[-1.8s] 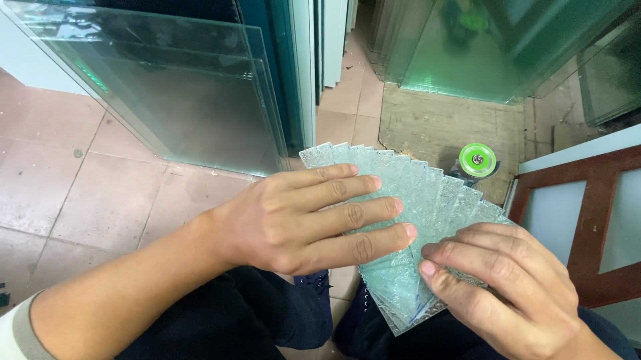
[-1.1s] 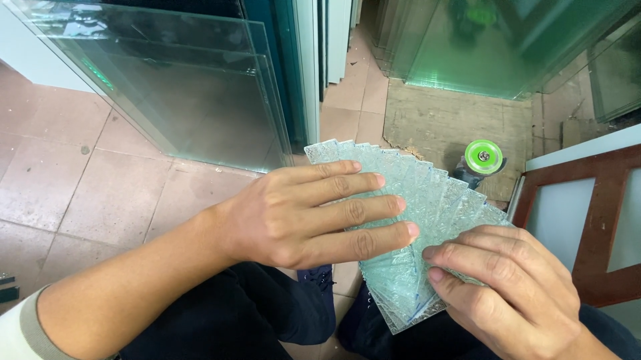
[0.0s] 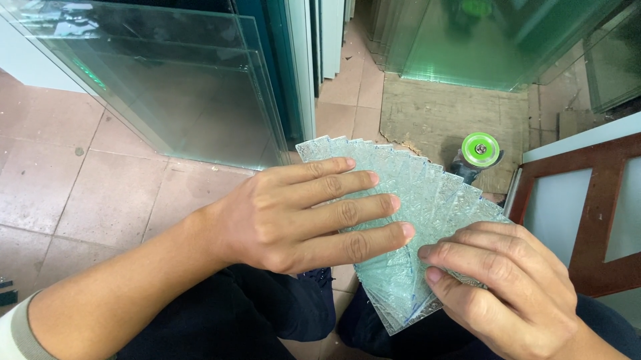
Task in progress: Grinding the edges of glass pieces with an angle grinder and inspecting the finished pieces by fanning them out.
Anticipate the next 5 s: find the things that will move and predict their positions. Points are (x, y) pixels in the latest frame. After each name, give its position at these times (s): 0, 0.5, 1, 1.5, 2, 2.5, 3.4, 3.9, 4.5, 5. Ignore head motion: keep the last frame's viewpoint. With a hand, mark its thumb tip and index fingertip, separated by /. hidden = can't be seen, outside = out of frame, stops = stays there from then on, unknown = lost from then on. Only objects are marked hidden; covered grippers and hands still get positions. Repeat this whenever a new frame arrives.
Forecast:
fan of textured glass strips: (409, 220) (402, 217) (405, 219) (409, 221) (411, 222) (411, 221) (407, 208) (400, 191) (443, 168) (448, 173)
left hand: (378, 237)/(401, 232) (372, 233)/(394, 228) (376, 234)/(397, 229) (377, 236)/(401, 232) (380, 238)/(402, 231) (380, 238)/(402, 231) (377, 220)/(395, 215) (365, 200)/(383, 194) (340, 145)/(337, 105) (373, 219)/(373, 203)
right hand: (424, 269)/(439, 281) (418, 267)/(432, 276) (418, 270)/(433, 279) (422, 273)/(436, 282) (422, 273)/(436, 283) (420, 272)/(436, 283) (423, 254)/(433, 265) (409, 290)/(387, 297) (457, 242)/(441, 198) (454, 253)/(437, 202)

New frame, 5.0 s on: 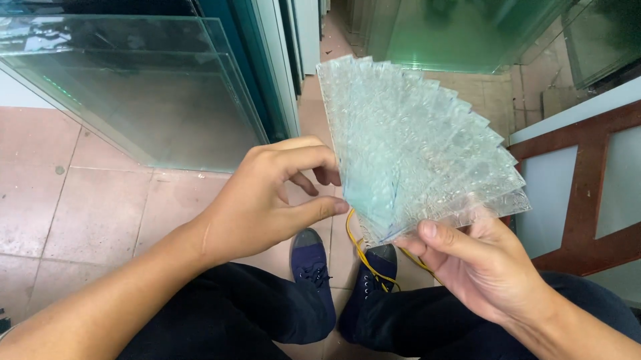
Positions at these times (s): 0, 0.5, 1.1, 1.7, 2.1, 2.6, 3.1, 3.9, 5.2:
fan of textured glass strips: (413, 152) (390, 181) (385, 182) (380, 189) (379, 190) (383, 189) (444, 153) (434, 164) (434, 200)
left hand: (341, 210)/(339, 193) (331, 206)/(341, 193) (320, 226)/(341, 201) (306, 233)/(322, 227) (299, 230)/(316, 233) (338, 253)/(354, 189) (330, 227)/(372, 178) (340, 235)/(393, 206) (361, 222)/(368, 205)
right hand: (426, 232)/(406, 182) (437, 211)/(385, 178) (442, 196)/(381, 186) (440, 194)/(375, 184) (440, 199)/(375, 188) (409, 241)/(375, 206) (387, 253)/(403, 197) (436, 238)/(420, 174) (480, 253)/(424, 192)

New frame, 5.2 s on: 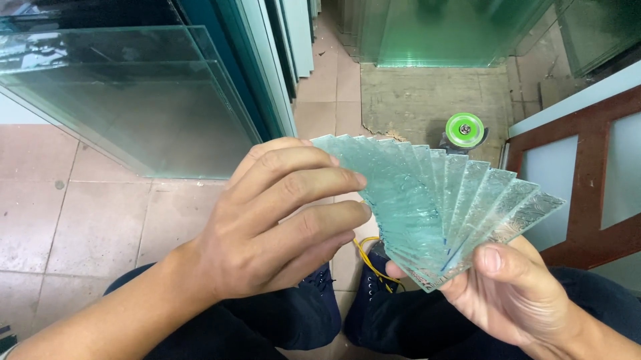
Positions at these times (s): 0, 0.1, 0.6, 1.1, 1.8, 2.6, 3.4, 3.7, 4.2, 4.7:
fan of textured glass strips: (431, 205) (431, 206) (424, 207) (413, 203) (418, 191) (421, 181) (398, 196) (407, 191) (426, 171) (423, 185)
left hand: (357, 230)/(363, 213) (354, 230)/(358, 214) (350, 222)/(344, 207) (342, 223)/(336, 210) (344, 233)/(334, 218) (342, 238)/(340, 233) (338, 240)/(329, 226) (342, 234)/(324, 215) (343, 248)/(328, 221) (349, 261)/(337, 231)
right hand: (479, 259)/(421, 196) (479, 261)/(420, 197) (456, 270)/(409, 203) (438, 277)/(404, 199) (422, 292)/(408, 193) (426, 294)/(417, 202) (421, 284)/(392, 198) (415, 280)/(401, 185) (418, 273)/(408, 207) (422, 280)/(417, 201)

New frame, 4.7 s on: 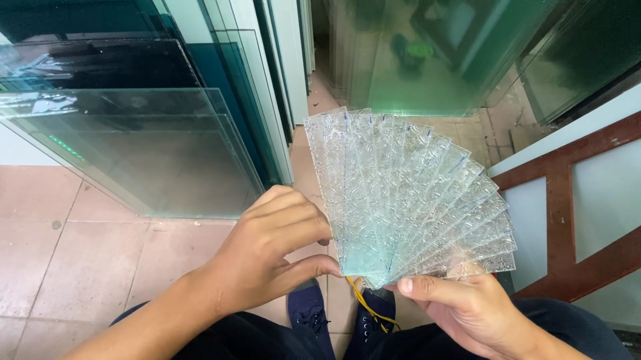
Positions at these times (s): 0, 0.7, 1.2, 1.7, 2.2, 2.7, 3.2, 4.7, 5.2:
fan of textured glass strips: (406, 200) (395, 218) (372, 221) (363, 252) (368, 257) (361, 248) (359, 247) (375, 265) (375, 255)
left hand: (339, 273)/(327, 245) (326, 187)/(332, 169) (324, 207)/(324, 186) (331, 243)/(333, 225) (349, 260)/(350, 243) (354, 265)/(342, 258) (349, 261)/(336, 254) (320, 206)/(338, 206) (328, 224)/(337, 216)
right hand: (408, 290)/(401, 216) (410, 291)/(403, 226) (400, 262)/(390, 229) (410, 230)/(376, 195) (396, 252)/(381, 233) (389, 259)/(382, 241) (382, 250)/(381, 235) (396, 217)/(371, 209) (406, 208)/(379, 196)

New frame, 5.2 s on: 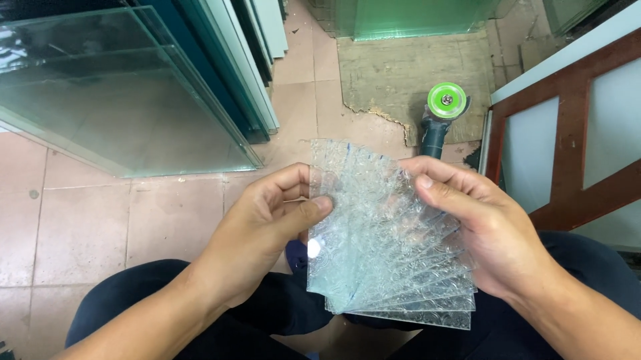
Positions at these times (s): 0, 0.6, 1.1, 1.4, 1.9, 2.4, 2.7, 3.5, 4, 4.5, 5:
fan of textured glass strips: (383, 240) (370, 245) (368, 246) (352, 223) (342, 220) (345, 223) (346, 226) (347, 228) (344, 221) (343, 218) (342, 209)
left hand: (328, 206)/(340, 196) (310, 215)/(320, 208) (307, 211)/(317, 206) (288, 200)/(300, 187) (286, 215)/(290, 196) (296, 223)/(293, 209) (299, 226)/(296, 213) (302, 232)/(301, 220) (293, 217)/(297, 203) (286, 212)/(292, 195) (287, 205)/(291, 191)
right hand: (422, 185)/(390, 170) (423, 169)/(381, 183) (417, 171)/(378, 183) (416, 193)/(392, 165) (405, 206)/(397, 172) (406, 216)/(391, 186) (408, 219)/(393, 194) (418, 220)/(399, 194) (405, 223)/(393, 187) (430, 194)/(400, 172) (413, 201)/(393, 161)

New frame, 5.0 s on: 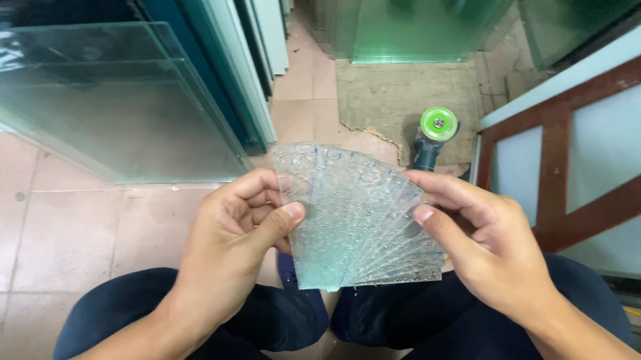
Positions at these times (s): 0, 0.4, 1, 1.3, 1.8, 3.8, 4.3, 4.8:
fan of textured glass strips: (353, 220) (354, 214) (361, 211) (365, 214) (370, 219) hidden hidden outside
left hand: (301, 211)/(305, 198) (303, 208)/(306, 196) (311, 210)/(313, 199) (314, 212)/(315, 201) (328, 236)/(325, 225) unknown
right hand: (421, 217)/(402, 179) (414, 230)/(406, 184) (421, 231)/(416, 191) (424, 231)/(419, 192) (441, 236)/(436, 204) unknown

